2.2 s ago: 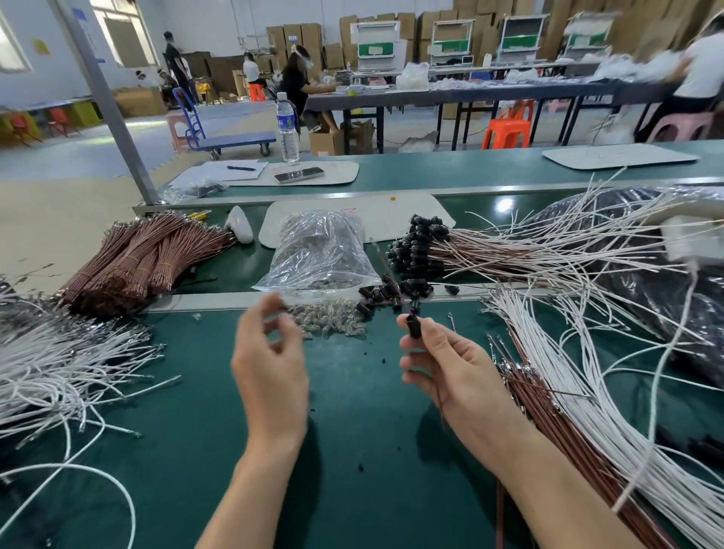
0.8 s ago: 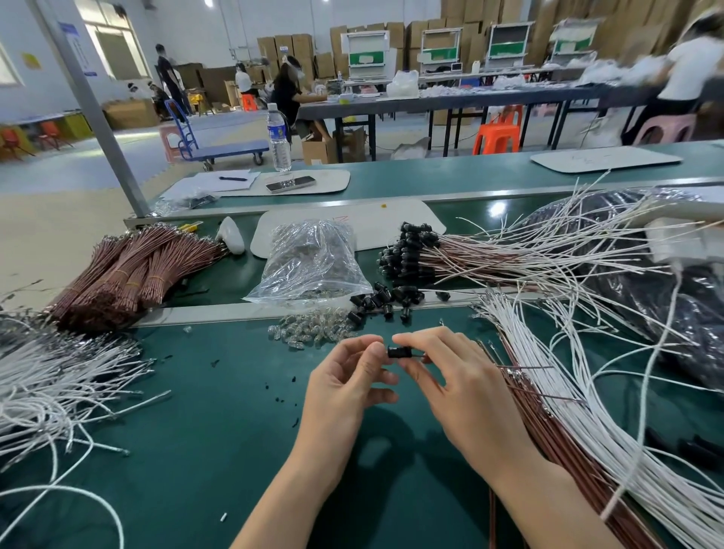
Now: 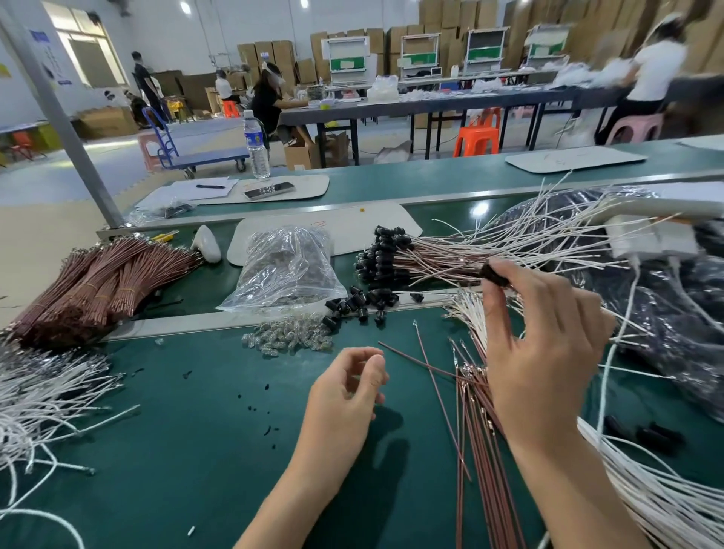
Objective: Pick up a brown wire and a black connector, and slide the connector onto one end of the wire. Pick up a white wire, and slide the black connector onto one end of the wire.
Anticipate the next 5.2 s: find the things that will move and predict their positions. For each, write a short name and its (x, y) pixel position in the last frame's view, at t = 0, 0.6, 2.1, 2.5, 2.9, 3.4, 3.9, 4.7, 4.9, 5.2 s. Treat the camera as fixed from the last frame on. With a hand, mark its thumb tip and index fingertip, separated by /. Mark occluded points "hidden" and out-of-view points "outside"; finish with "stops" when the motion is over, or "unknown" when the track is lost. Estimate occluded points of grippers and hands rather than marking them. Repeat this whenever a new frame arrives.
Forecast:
black connector: (493, 275) (574, 280) (381, 354) (383, 356) (388, 353) (412, 331) (400, 344) (443, 331) (478, 317) (425, 342)
brown wire: hidden hidden (445, 363) (443, 367) (448, 367) (445, 342) (447, 354) (463, 362) (468, 364) (474, 367)
white wire: hidden hidden (245, 339) (226, 356) (197, 316) (249, 312) (224, 357) (257, 347) (235, 324) (167, 339)
left hand: (378, 359)/(387, 361) (502, 359)/(502, 357) (230, 338)/(240, 334) (247, 333)/(262, 332) (177, 299)/(195, 280) (274, 314)/(277, 286) (295, 359)/(307, 333) (269, 351)/(273, 334) (228, 328)/(233, 321) (149, 328)/(178, 315)
right hand: (487, 285)/(502, 262) (570, 284)/(585, 276) (381, 364)/(374, 348) (382, 368)/(375, 353) (385, 365)/(381, 349) (407, 346)/(407, 325) (398, 354)/(389, 338) (424, 332)/(426, 327) (457, 310)/(455, 295) (404, 340)/(404, 327)

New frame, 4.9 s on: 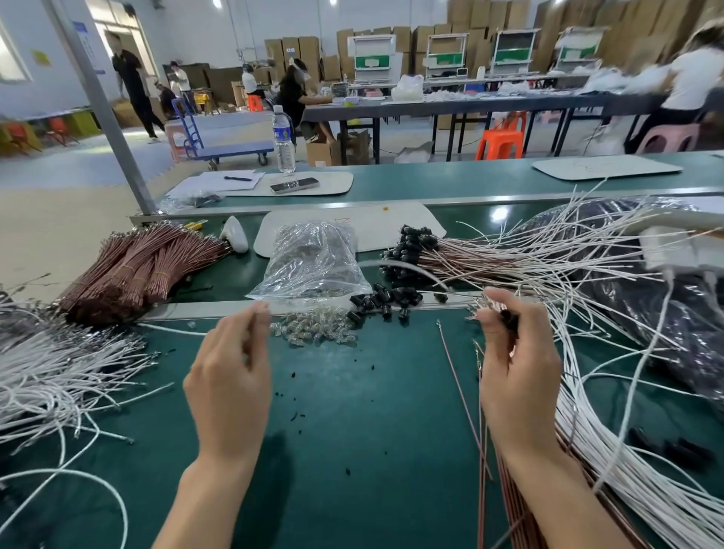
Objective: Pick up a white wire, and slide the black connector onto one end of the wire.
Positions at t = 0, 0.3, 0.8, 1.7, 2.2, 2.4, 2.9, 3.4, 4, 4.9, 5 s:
black connector: (509, 319) (452, 340) (434, 345) (435, 361) (427, 362) (423, 368) (430, 370) (436, 362) (442, 368) (432, 365) (427, 367)
brown wire: (494, 365) (501, 368) (484, 370) (481, 378) (481, 375) (480, 376) (487, 378) (492, 377) (494, 376) (480, 374) (477, 375)
white wire: (271, 311) (208, 321) (229, 318) (265, 332) (259, 330) (254, 330) (256, 335) (258, 337) (257, 340) (254, 351) (254, 352)
left hand: (265, 314)/(268, 308) (192, 309)/(218, 299) (267, 326)/(290, 329) (339, 345)/(344, 342) (357, 353)/(363, 351) (355, 353)/(360, 353) (354, 360)/(360, 358) (353, 359)/(360, 355) (358, 360)/(364, 356) (343, 350)/(351, 346) (339, 348)/(347, 346)
right hand: (489, 311)/(486, 296) (431, 337)/(431, 325) (418, 347)/(416, 345) (402, 364)/(403, 355) (399, 364)/(401, 367) (394, 370)/(394, 371) (396, 374)/(407, 378) (406, 360)/(401, 348) (407, 366)/(410, 370) (403, 375)/(411, 343) (406, 378)/(405, 344)

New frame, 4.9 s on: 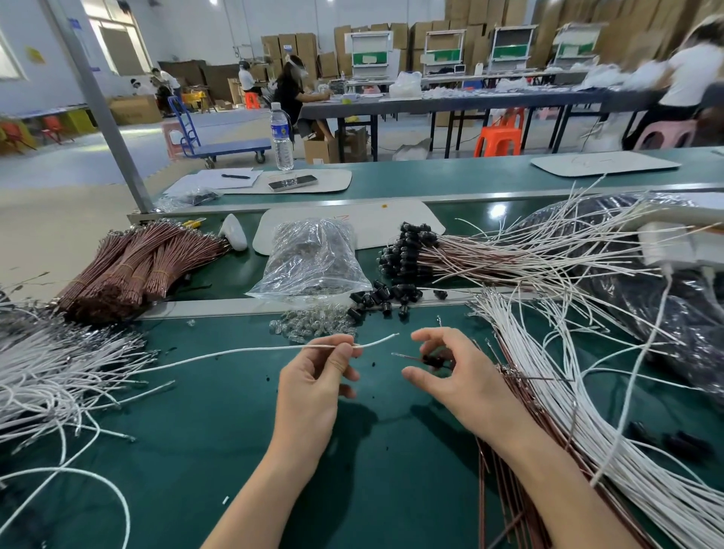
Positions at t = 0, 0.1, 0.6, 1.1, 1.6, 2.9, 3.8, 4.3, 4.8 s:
black connector: (433, 361) (428, 363) (422, 361) (415, 363) (415, 362) (409, 360) (404, 334) (400, 340) (392, 342)
brown wire: (481, 370) (478, 371) (475, 373) (463, 373) (462, 373) (439, 371) (431, 342) (429, 346) (425, 352)
white wire: (255, 349) (255, 349) (256, 348) (257, 349) (261, 362) (244, 375) (218, 358) (235, 394) (231, 410)
left hand: (344, 347)/(352, 343) (340, 345)/(348, 343) (347, 350)/(362, 356) (357, 356)/(369, 360) (354, 364)/(375, 364) (351, 347)/(362, 351) (359, 325)/(364, 328) (372, 333)/(376, 336) (372, 333)/(376, 345)
right hand: (404, 371)/(411, 340) (407, 374)/(406, 341) (410, 372)/(409, 343) (404, 373)/(398, 337) (407, 373)/(398, 333) (401, 372)/(392, 331) (396, 343)/(392, 304) (393, 349)/(390, 306) (393, 352)/(385, 307)

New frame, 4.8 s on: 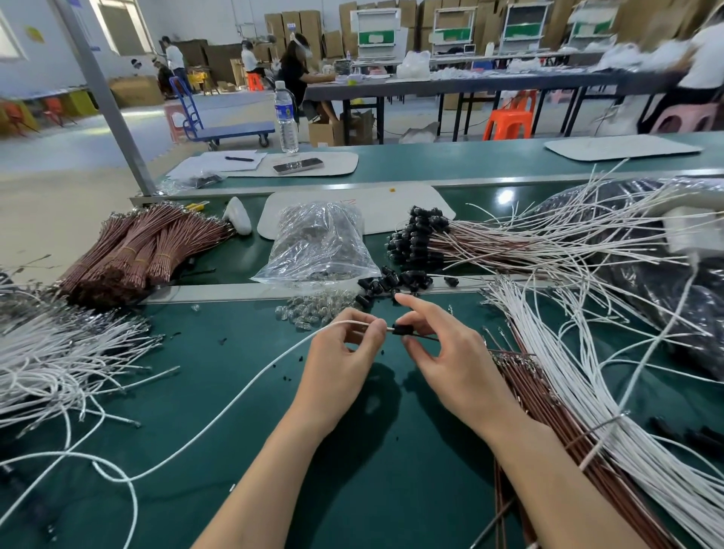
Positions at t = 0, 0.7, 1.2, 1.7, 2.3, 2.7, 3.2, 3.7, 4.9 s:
white wire: (238, 396) (237, 403) (238, 403) (238, 408) (239, 432) (238, 445) (239, 435) (238, 451) (235, 437)
left hand: (382, 319)/(386, 332) (387, 327)/(385, 327) (386, 324)/(386, 329) (388, 327)/(387, 328) (384, 333)/(388, 330) stops
right hand: (403, 339)/(396, 293) (400, 336)/(400, 320) (397, 341)/(395, 325) (399, 337)/(395, 324) (399, 338)/(396, 323) (399, 337)/(396, 321) (397, 342)/(398, 326) (397, 344)/(396, 330) (393, 348)/(395, 334)

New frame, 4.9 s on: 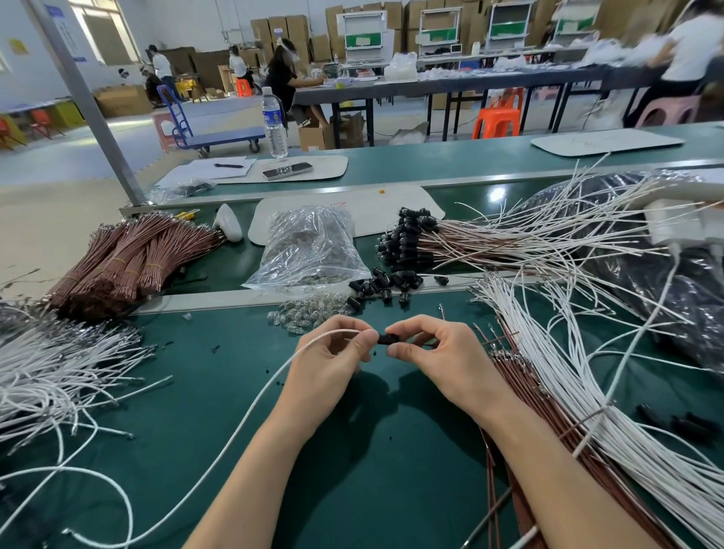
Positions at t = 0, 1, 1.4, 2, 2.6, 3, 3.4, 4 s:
black connector: (388, 338) (391, 338) (389, 333) (384, 336) (384, 332) (385, 336) (385, 334) (339, 313)
brown wire: (428, 346) (427, 343) (433, 341) (429, 345) (428, 341) (429, 343) (431, 342) (401, 330)
white wire: (228, 445) (234, 437) (234, 435) (237, 421) (236, 427) (237, 435) (240, 448) (235, 380)
left hand: (374, 334)/(373, 340) (377, 335)/(378, 339) (371, 334)/(370, 332) (368, 331)/(374, 337) (373, 333)/(376, 329) (372, 333)/(376, 332) (371, 331)/(376, 337) (318, 313)/(338, 319)
right hand: (383, 350)/(385, 335) (385, 348)/(386, 335) (392, 340)/(387, 321) (388, 344)/(385, 332) (391, 336)/(391, 334) (395, 334)/(391, 335) (397, 331)/(397, 337) (419, 311)/(416, 316)

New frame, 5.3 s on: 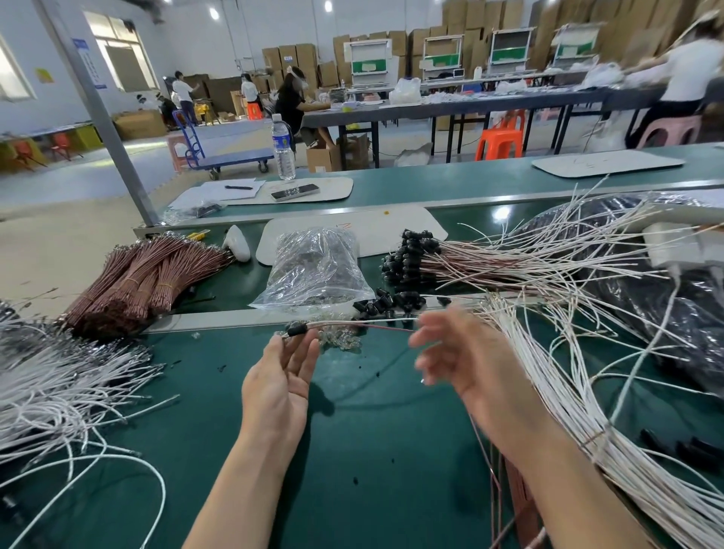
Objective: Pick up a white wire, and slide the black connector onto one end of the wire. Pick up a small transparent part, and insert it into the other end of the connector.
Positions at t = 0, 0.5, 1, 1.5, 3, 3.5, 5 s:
black connector: (296, 329) (388, 348) (410, 346) (404, 360) (409, 357) (425, 351) (421, 348)
brown wire: (373, 326) (458, 342) (464, 340) (458, 342) (456, 344) (456, 345) (453, 336)
white wire: (413, 319) (481, 298) (484, 298) (484, 302) (490, 301) (480, 288) (470, 286)
left hand: (279, 334)/(296, 335) (363, 344)/(374, 353) (361, 351)/(374, 346) (375, 360)/(383, 351) (382, 363)/(389, 363) (381, 362)/(383, 361) (385, 367)/(391, 367)
right hand: (447, 307)/(414, 323) (402, 340)/(397, 330) (423, 336)/(419, 325) (400, 360)/(403, 334) (386, 369)/(394, 335) (404, 342)/(400, 347) (392, 360)/(387, 362)

